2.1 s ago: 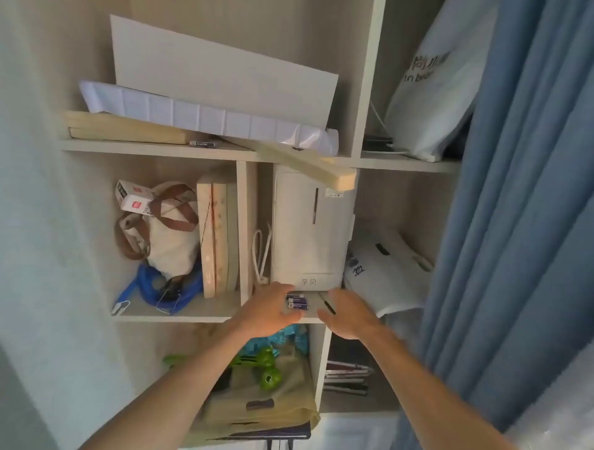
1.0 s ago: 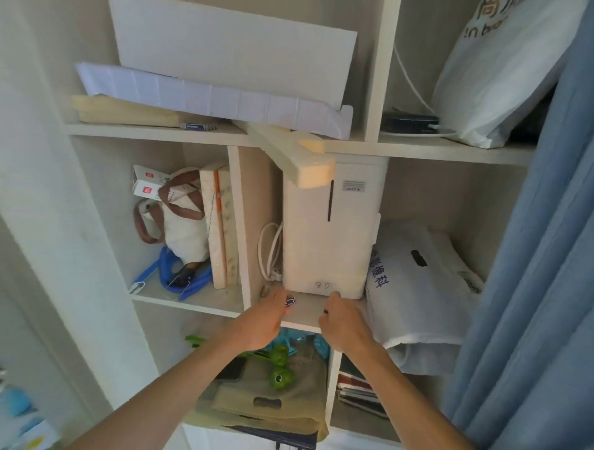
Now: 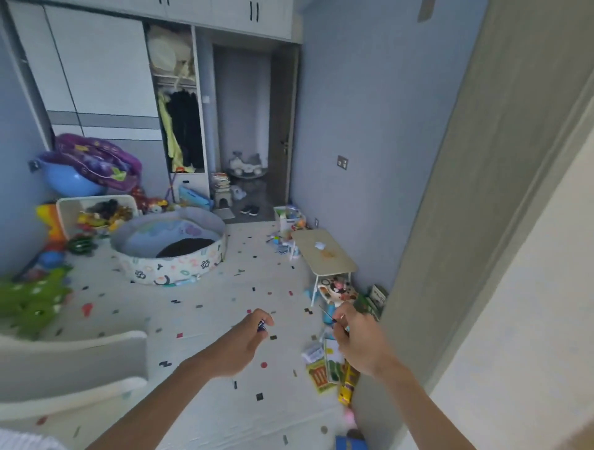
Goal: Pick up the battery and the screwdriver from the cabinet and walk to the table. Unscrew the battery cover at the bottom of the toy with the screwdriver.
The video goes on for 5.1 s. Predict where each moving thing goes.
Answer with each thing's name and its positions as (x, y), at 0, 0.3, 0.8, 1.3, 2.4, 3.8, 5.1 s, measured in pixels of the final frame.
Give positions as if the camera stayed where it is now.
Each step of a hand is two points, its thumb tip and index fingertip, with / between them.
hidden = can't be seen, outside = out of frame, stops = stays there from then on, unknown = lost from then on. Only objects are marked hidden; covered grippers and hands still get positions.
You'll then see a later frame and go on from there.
small black-handled screwdriver: (336, 321) (304, 273) (272, 204) (260, 174) (321, 200) (318, 247) (310, 236)
left hand: (264, 329)/(271, 325) (244, 283)/(249, 279) (238, 208)/(239, 204) (240, 167)/(242, 166) (316, 197)/(321, 198) (309, 248)/(313, 249) (308, 243)/(313, 239)
right hand: (340, 324)/(337, 319) (304, 276)/(302, 275) (272, 207)/(272, 208) (261, 176)/(260, 178) (320, 200)/(320, 202) (317, 248)/(318, 247) (307, 237)/(311, 236)

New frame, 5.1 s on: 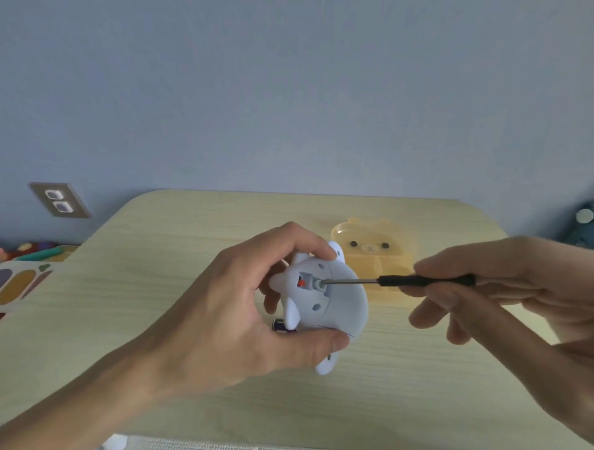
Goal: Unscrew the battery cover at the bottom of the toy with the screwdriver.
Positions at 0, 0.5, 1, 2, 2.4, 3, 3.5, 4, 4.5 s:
small black-handled screwdriver: (399, 280) (402, 287) (404, 291) (447, 321) (448, 328) (497, 302) (496, 333) hidden hidden
pale blue plastic toy: (320, 302) (322, 307) (325, 312) (365, 342) (368, 342) (369, 333) (388, 343) (395, 362) (398, 386)
pale blue battery cover: (344, 299) (348, 305) (352, 310) (391, 342) (393, 342) (392, 327) (408, 338) (418, 358) (434, 385)
left hand: (347, 347)/(336, 266) (348, 350)/(336, 267) (350, 356)/(340, 272) (390, 386)/(381, 314) (396, 384)/(382, 314) (391, 372)/(368, 303) (410, 389)/(378, 300) (412, 395)/(397, 318) (416, 420)/(393, 343)

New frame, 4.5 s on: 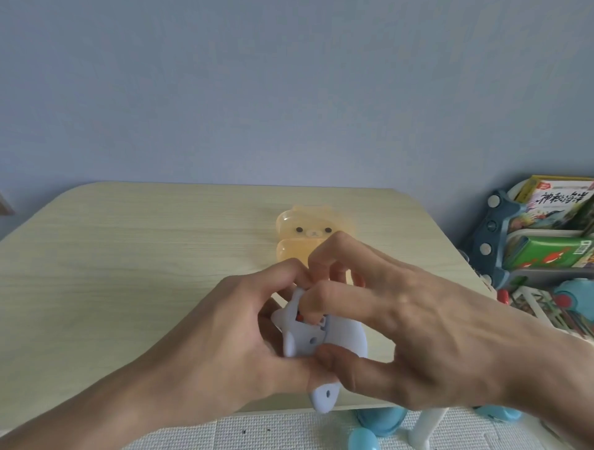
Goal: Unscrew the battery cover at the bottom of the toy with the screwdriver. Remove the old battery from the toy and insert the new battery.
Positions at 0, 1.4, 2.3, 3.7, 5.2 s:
pale blue plastic toy: (320, 341) (315, 308) (330, 339) (341, 318) (324, 346)
pale blue battery cover: (346, 334) (384, 329) stops
orange AA battery: hidden (320, 285) (312, 318) (312, 256) (305, 248)
orange AA battery: hidden (323, 303) (324, 335) (346, 312) (334, 346)
orange AA battery: hidden (322, 323) (324, 355) (343, 332) (330, 365)
left hand: (336, 368)/(319, 306) (320, 350)/(299, 279) (337, 399)/(351, 318) (312, 254)/(319, 248) (314, 377)/(340, 295)
right hand: (324, 358)/(312, 326) (403, 377)/(373, 265) (343, 354)/(310, 301) (367, 349)/(347, 276) (333, 428)/(299, 341)

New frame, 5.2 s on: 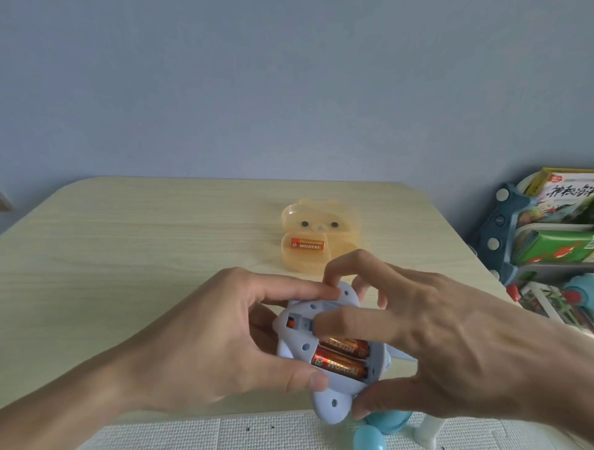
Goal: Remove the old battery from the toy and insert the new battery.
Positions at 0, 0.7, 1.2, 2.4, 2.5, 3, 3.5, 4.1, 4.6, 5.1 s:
pale blue plastic toy: (332, 345) (325, 327) (298, 310) (340, 329) (338, 331) (344, 337) (345, 316) (359, 314) (349, 326) (333, 371)
orange AA battery: (345, 346) (341, 309) (306, 217) hidden hidden hidden (310, 255) stops
orange AA battery: (340, 365) (327, 332) (294, 313) (364, 350) (367, 360) (358, 345) (342, 210) (322, 246) (309, 246) (309, 246)
dark purple AA battery: (248, 301) (248, 301) (248, 301) (248, 301) (248, 301) (248, 301) (248, 301) (248, 301) (245, 301) (272, 266)
left hand: (323, 378)/(349, 291) (318, 361)/(328, 278) (283, 350)/(294, 263) (349, 400)/(368, 319) (361, 415)/(374, 350) (380, 384)/(357, 346) (322, 224)/(324, 203) (313, 254)/(316, 244) (244, 297)/(252, 294) (271, 272)/(272, 249)
right hand: (344, 432)/(306, 340) (339, 311)/(344, 302) (308, 226)/(302, 212) (369, 375)/(331, 271) (363, 378)/(324, 276) (350, 372)/(316, 303) (364, 344)/(342, 269) (386, 354)/(354, 271) (378, 371)/(341, 272) (374, 419)/(324, 308)

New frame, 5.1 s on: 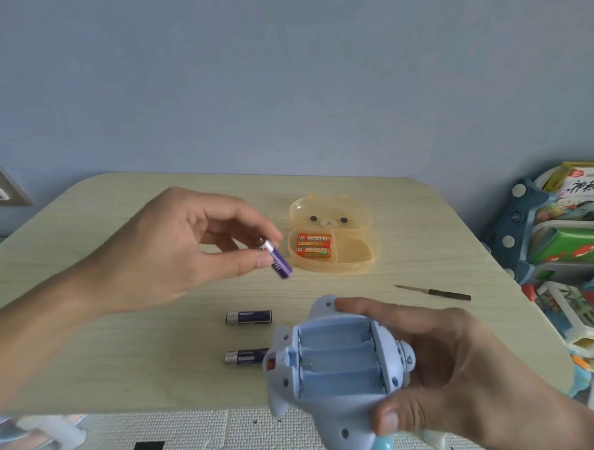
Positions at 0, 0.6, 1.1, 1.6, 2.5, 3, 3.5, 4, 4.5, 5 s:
pale blue plastic toy: (338, 366) (341, 324) (341, 304) (357, 275) (342, 299) (345, 313) (342, 312) (349, 276) (353, 273) (341, 293)
dark purple AA battery: (276, 258) (342, 297) (346, 284) (355, 258) (324, 270) (328, 267) (332, 263) (336, 259) (346, 257) (330, 274)
dark purple AA battery: (249, 317) hidden hidden (253, 309) (361, 283) (348, 302) (348, 286) (348, 272) (354, 271) (348, 289)
dark purple AA battery: (247, 357) (247, 357) (247, 357) (247, 357) (247, 357) (247, 357) (247, 357) (247, 357) (245, 360) (315, 289)
left hand: (277, 266)/(278, 243) (350, 309)/(327, 289) (341, 281)/(336, 275) (272, 329)/(271, 301) (357, 307)/(351, 279) (340, 301)/(376, 278) (349, 304)/(347, 316) (299, 253)/(302, 246) (269, 373)/(278, 356) (315, 302)/(320, 288)
right hand: (378, 415)/(329, 302) (366, 373)/(339, 268) (364, 355)/(342, 263) (384, 328)/(367, 234) (356, 345)/(341, 249) (354, 345)/(330, 258) (351, 346)/(326, 259) (376, 317)/(357, 233) (383, 319)/(366, 231) (363, 344)/(346, 243)

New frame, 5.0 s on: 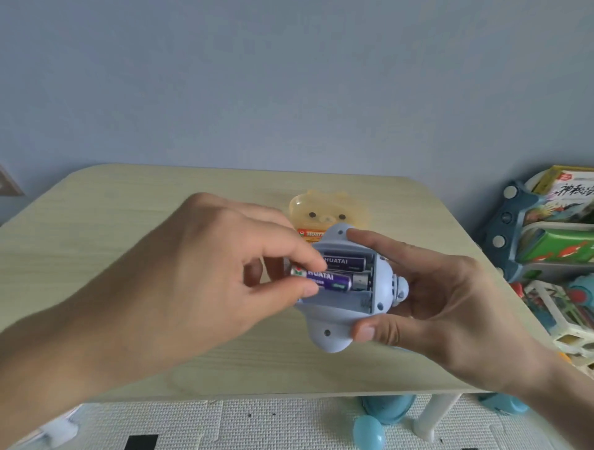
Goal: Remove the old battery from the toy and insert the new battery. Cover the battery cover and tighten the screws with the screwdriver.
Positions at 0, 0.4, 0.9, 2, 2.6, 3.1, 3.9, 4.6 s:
pale blue plastic toy: (343, 285) (346, 288) (341, 281) (318, 317) (316, 317) (316, 317) (318, 315) (319, 312)
pale blue battery cover: hidden hidden hidden (415, 327) (333, 284) (331, 302) stops
dark purple AA battery: (340, 263) (341, 264) (341, 257) (326, 299) hidden hidden hidden hidden
dark purple AA battery: (351, 281) (346, 282) (342, 276) (325, 315) hidden hidden hidden hidden
dark purple AA battery: (322, 278) (342, 300) (340, 295) (324, 330) (320, 326) hidden hidden hidden
left hand: (319, 293)/(324, 280) (331, 299)/(346, 287) (308, 290)/(329, 241) (309, 364)/(312, 280) (299, 348)/(311, 286) (303, 344)/(313, 278) (300, 292)/(316, 276) (306, 335)/(306, 272)
right hand: (365, 333)/(348, 237) (364, 333)/(349, 240) (362, 330)/(350, 237) (415, 365)/(388, 302) (336, 337)/(346, 273) (328, 352)/(329, 285) (328, 367)/(335, 292) (461, 296)/(448, 275)

